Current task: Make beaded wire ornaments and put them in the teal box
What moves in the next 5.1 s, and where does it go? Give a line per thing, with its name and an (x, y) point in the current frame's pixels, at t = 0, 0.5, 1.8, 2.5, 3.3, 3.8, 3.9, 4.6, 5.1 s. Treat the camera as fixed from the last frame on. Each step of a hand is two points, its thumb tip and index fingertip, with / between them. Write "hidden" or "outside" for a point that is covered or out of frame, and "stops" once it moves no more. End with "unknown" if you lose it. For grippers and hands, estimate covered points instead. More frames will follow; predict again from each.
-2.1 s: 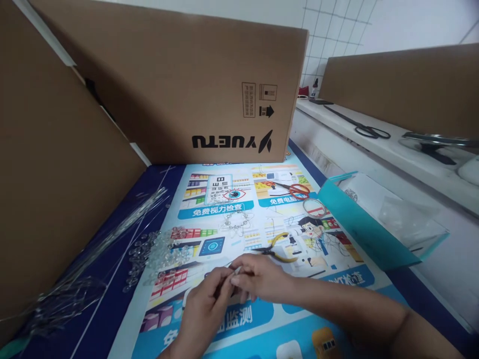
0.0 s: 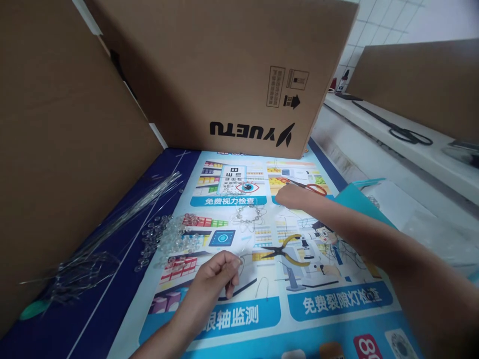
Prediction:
thin bent silver wire bundle: (242, 261) (240, 261) (263, 260) (261, 261) (265, 258) (269, 261) (269, 260) (268, 263) (267, 258)
left hand: (241, 260)/(240, 269) (237, 256)/(236, 268) (259, 246)/(261, 253) (260, 248)/(259, 262) (265, 252)/(265, 263) (272, 259)/(271, 261) (272, 261)/(272, 259) (270, 263)/(275, 269) (267, 259)/(278, 265)
right hand: (288, 202)/(286, 204) (290, 202)/(289, 202) (268, 246)/(269, 249) (265, 257)/(262, 259) (272, 246)/(264, 240) (270, 245)/(269, 252) (271, 245)/(270, 250) (271, 257)/(268, 256) (271, 251)/(271, 247)

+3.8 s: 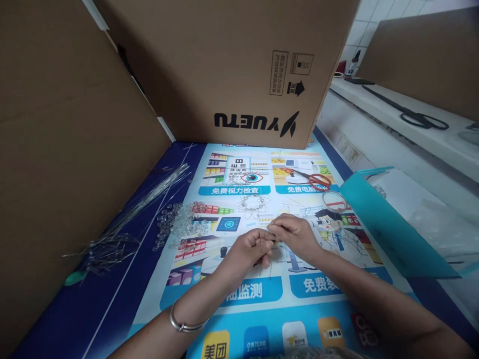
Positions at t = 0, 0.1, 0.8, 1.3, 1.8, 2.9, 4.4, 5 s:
right hand: (272, 228)/(271, 235) (273, 227)/(272, 233) (273, 238)/(270, 237) (272, 233)/(273, 230) (275, 231)/(274, 228) (277, 228)/(277, 228) (281, 220)/(279, 223) (271, 235)/(271, 235)

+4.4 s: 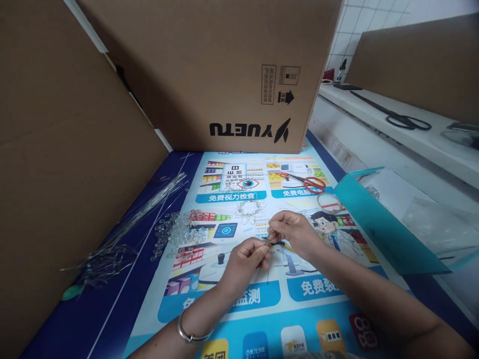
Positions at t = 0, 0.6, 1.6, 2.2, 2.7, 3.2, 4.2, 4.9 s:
thin bent silver wire bundle: (269, 246) (268, 248) (261, 243) stops
left hand: (267, 246)/(269, 253) (268, 245)/(269, 249) (260, 236)/(260, 239) (258, 236)/(259, 238) (258, 236)/(259, 240) (261, 238)/(263, 243) (261, 238)/(263, 244) (265, 243)/(269, 245)
right hand: (274, 224)/(273, 226) (266, 239)/(266, 239) unknown

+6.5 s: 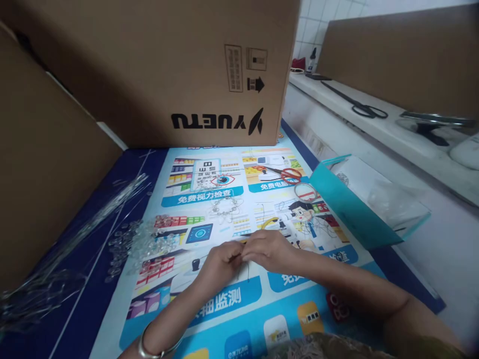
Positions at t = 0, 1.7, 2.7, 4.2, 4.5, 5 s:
left hand: (243, 255)/(249, 261) (243, 242)/(246, 242) (242, 244)/(244, 245) (245, 253)/(252, 258) (246, 253)/(250, 260) (248, 254)/(254, 258)
right hand: (247, 256)/(243, 257) (302, 183)/(299, 183) (256, 255)/(247, 255) (248, 251)/(246, 250) (248, 250)/(245, 249) (249, 256)/(247, 255)

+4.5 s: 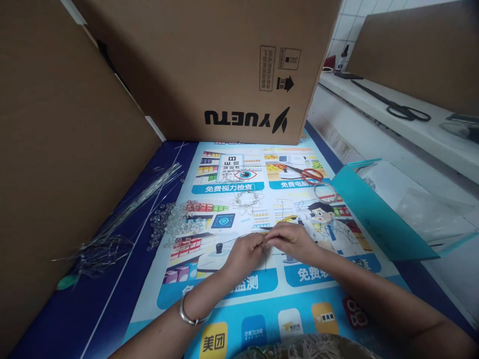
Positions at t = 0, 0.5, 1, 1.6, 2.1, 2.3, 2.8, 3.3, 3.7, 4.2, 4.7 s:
left hand: (266, 244)/(269, 252) (268, 246)/(274, 250) (267, 244)/(274, 246) (265, 241)/(271, 242) (267, 240)/(270, 238) (270, 243)/(273, 242) stops
right hand: (270, 242)/(266, 240) (270, 247)/(268, 246) (270, 242)/(268, 243) (275, 235)/(272, 236) (312, 257)/(308, 254) (354, 237)/(348, 234) (346, 228)/(339, 224) unknown

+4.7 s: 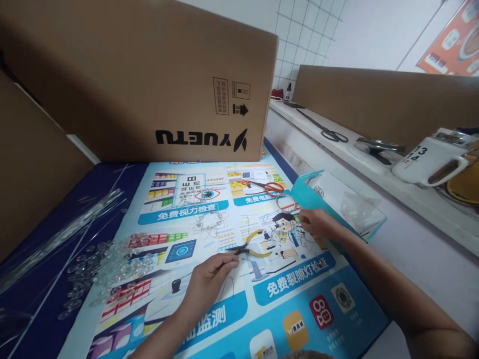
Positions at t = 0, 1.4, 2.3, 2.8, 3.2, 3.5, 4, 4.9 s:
right hand: (306, 222)/(305, 223) (235, 257)/(236, 259) (250, 252)/(249, 253) (297, 218)/(298, 220) (290, 228)/(290, 231) (288, 227)/(288, 227) (297, 220)/(298, 221) (288, 231)/(288, 235)

